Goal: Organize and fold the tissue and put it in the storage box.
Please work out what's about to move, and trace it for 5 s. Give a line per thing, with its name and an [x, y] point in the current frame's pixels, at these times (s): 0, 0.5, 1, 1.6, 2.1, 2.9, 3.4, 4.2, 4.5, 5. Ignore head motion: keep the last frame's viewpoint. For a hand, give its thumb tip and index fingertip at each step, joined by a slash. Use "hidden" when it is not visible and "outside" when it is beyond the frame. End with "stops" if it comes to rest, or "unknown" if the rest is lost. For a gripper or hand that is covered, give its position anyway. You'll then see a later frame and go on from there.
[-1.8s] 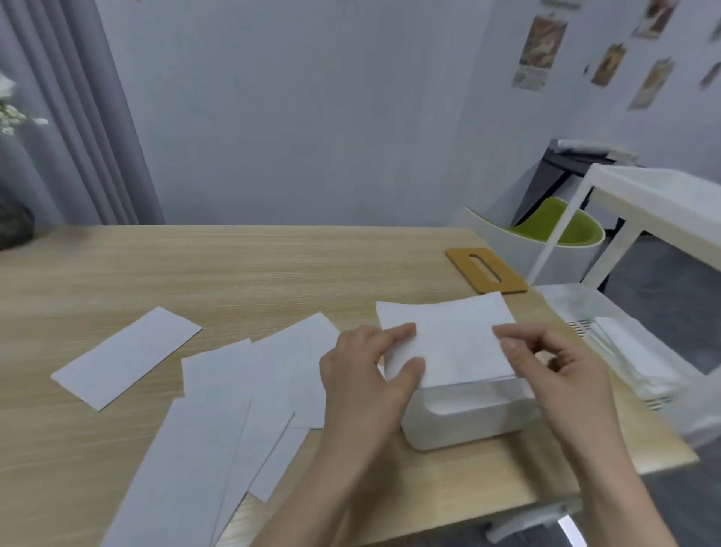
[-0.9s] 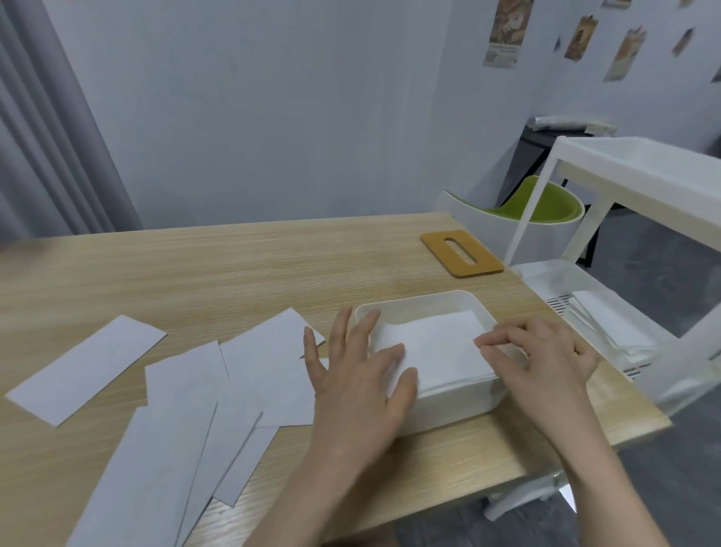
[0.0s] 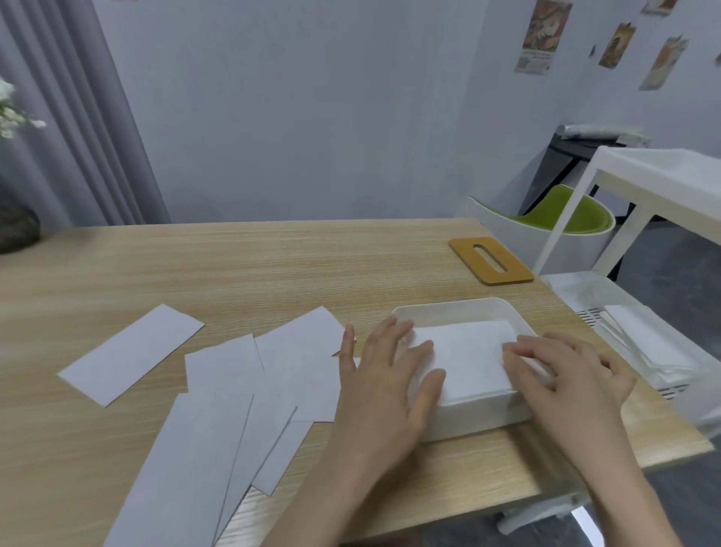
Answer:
folded white tissue stack: [465, 359] [499, 354] stops
white folded tissue: [182, 468] [182, 468] [182, 468] [183, 489] [180, 476] [204, 407] [196, 404] [187, 404] [190, 404] [185, 400]
white folded tissue: [261, 438] [261, 438] [261, 438] [261, 438] [261, 438] [261, 438] [261, 438] [282, 409] [280, 411] [294, 375]
left hand: [438, 364]/[435, 351] [259, 381]/[272, 350] [193, 428]/[198, 389] [201, 434]/[199, 391] [198, 435]/[196, 387] [189, 383]/[196, 382] [176, 385]/[186, 385] [163, 380]/[177, 381] [167, 381]/[183, 382] [159, 380]/[175, 380]
right hand: [502, 355]/[495, 358] [371, 350]/[360, 333] [259, 402]/[260, 368] [207, 443]/[244, 397] [216, 420]/[217, 427] [285, 365]/[271, 359] [292, 401]/[294, 375] [297, 374]/[281, 343] [287, 413]/[296, 349] [315, 374]/[298, 349]

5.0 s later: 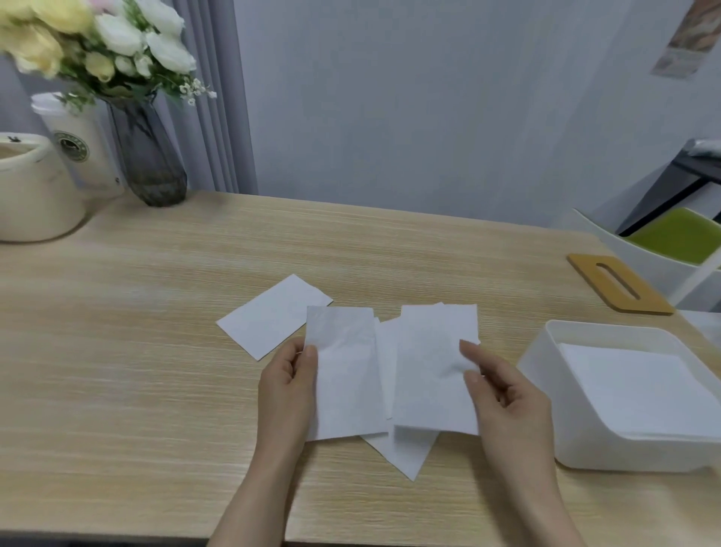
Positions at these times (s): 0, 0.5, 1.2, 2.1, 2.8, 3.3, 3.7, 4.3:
white folded tissue: [345, 372] [314, 372] [340, 372] [349, 373] [343, 366] [345, 367] [344, 366] [323, 368]
white folded tissue: [437, 369] [339, 361] [323, 368] [331, 373] [338, 365] [342, 363] [338, 362] [309, 365]
white folded tissue: [498, 397] [498, 397] [498, 397] [498, 397] [456, 386] [453, 386] [440, 369] [372, 370]
left hand: [312, 347]/[327, 350] [311, 347]/[328, 338] [311, 345]/[327, 333] [321, 350]/[330, 335] [335, 363]/[331, 335] [336, 366]/[331, 334] [334, 364]/[330, 335] [318, 354]/[334, 341]
right hand: [469, 374]/[459, 346] [388, 367]/[384, 339] [378, 367]/[369, 342] [366, 381]/[391, 331] [443, 369]/[442, 344] [447, 364]/[450, 359] [448, 328]/[446, 334] [399, 333]/[395, 338]

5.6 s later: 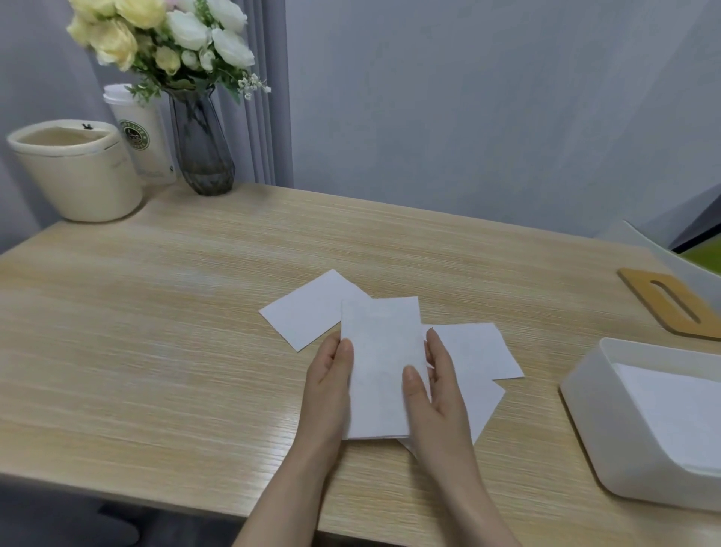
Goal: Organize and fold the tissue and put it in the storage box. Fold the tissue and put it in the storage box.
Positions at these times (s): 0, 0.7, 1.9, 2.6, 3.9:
white folded tissue: [382, 368] [390, 358] [390, 360] [432, 348] [615, 360]
white folded tissue: [383, 368] [391, 358] [393, 360] [437, 348] [633, 363]
left hand: [353, 340]/[370, 330] [378, 359]/[376, 336] [374, 359]/[375, 336] [417, 355]/[423, 338] [580, 367]/[568, 326]
right hand: [405, 365]/[425, 326] [432, 369]/[448, 329] [471, 394]/[484, 378] [458, 396]/[490, 347] [680, 375]/[681, 348]

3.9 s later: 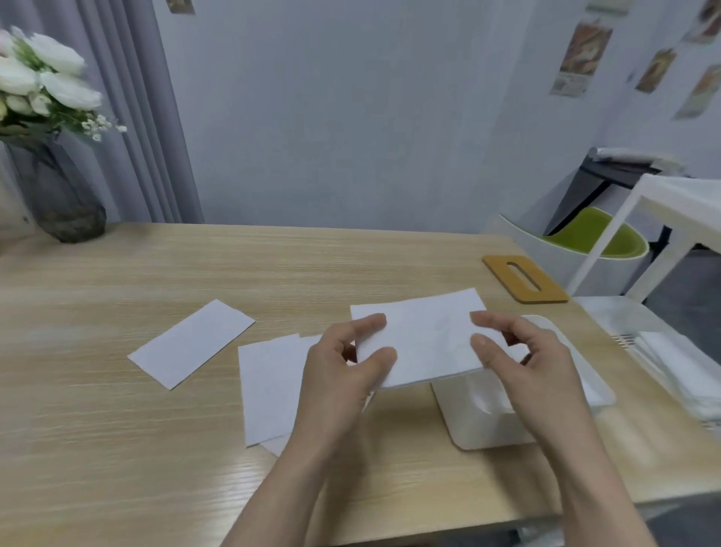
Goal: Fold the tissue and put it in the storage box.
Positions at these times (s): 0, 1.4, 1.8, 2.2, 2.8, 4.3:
white folded tissue: [425, 336] [534, 372] [522, 374] [505, 371] [505, 375] [503, 365]
white folded tissue: [425, 336] [534, 372] [522, 374] [505, 371] [505, 375] [503, 365]
left hand: [397, 348]/[386, 316] [515, 389]/[500, 341] [503, 383]/[498, 346] [499, 391]/[494, 342] [488, 391]/[475, 367] [256, 417]/[259, 410]
right hand: [471, 338]/[468, 316] [565, 399]/[549, 358] [556, 395]/[543, 360] [529, 396]/[512, 352] [525, 391]/[506, 357] [295, 395]/[293, 370]

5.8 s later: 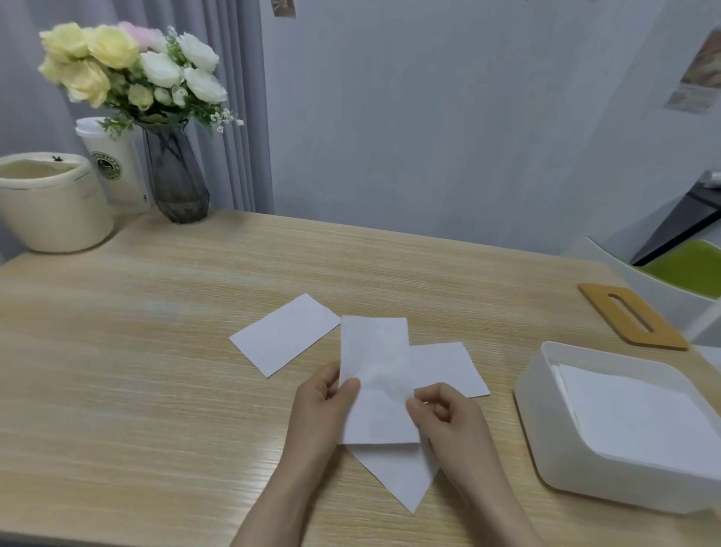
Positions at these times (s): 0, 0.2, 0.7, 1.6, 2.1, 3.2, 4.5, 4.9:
white folded tissue: [376, 380] [368, 378] [367, 379] [369, 381] [369, 381] [349, 382] [373, 387] [369, 383]
white folded tissue: [400, 465] [400, 465] [415, 442] [407, 445] [408, 436] [399, 386] [378, 386] [371, 383]
left hand: [356, 384]/[370, 367] [348, 379]/[361, 364] [351, 378]/[360, 361] [347, 382]/[362, 362] [352, 379]/[362, 365] [345, 377]/[358, 358] [354, 377]/[357, 358] [346, 375]/[350, 354]
right hand: [409, 401]/[408, 405] [442, 415]/[458, 398] [442, 385]/[466, 361] [435, 421]/[453, 406] [416, 441]/[409, 426] [430, 369]/[434, 370] [405, 370]/[404, 373] [396, 373]/[394, 369]

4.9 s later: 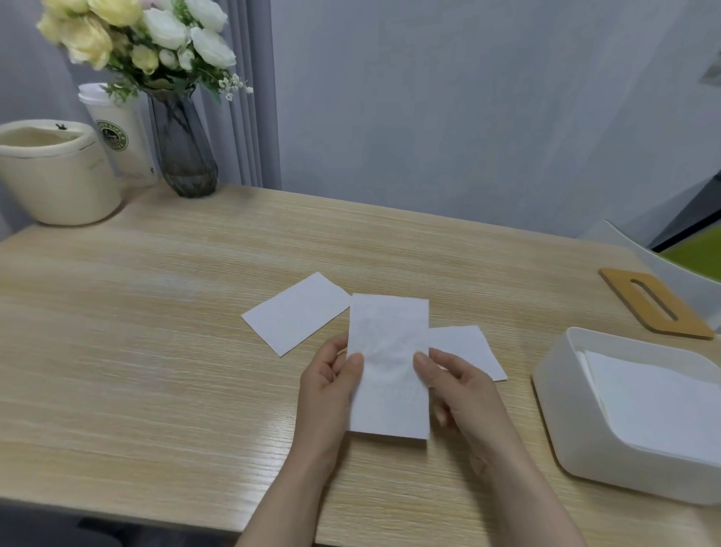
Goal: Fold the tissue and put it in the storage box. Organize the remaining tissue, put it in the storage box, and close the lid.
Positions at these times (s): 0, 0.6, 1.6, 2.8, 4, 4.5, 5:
white folded tissue: [386, 365] [391, 366] [372, 355] [372, 357] [356, 362] [382, 362] [381, 363]
white folded tissue: [389, 365] [392, 367] [372, 355] [372, 357] [351, 361] hidden hidden
white folded tissue: [462, 348] [462, 348] [447, 381] [451, 390] [402, 357] [382, 361] [379, 362]
left hand: [362, 356]/[367, 335] [364, 364]/[368, 334] [344, 348]/[355, 336] [345, 353]/[356, 338] stops
right hand: [415, 355]/[412, 352] [418, 363]/[412, 360] [434, 358]/[453, 341] [467, 390]/[470, 380] [429, 362]/[425, 369] [415, 359]/[413, 365] [410, 361]/[412, 369]

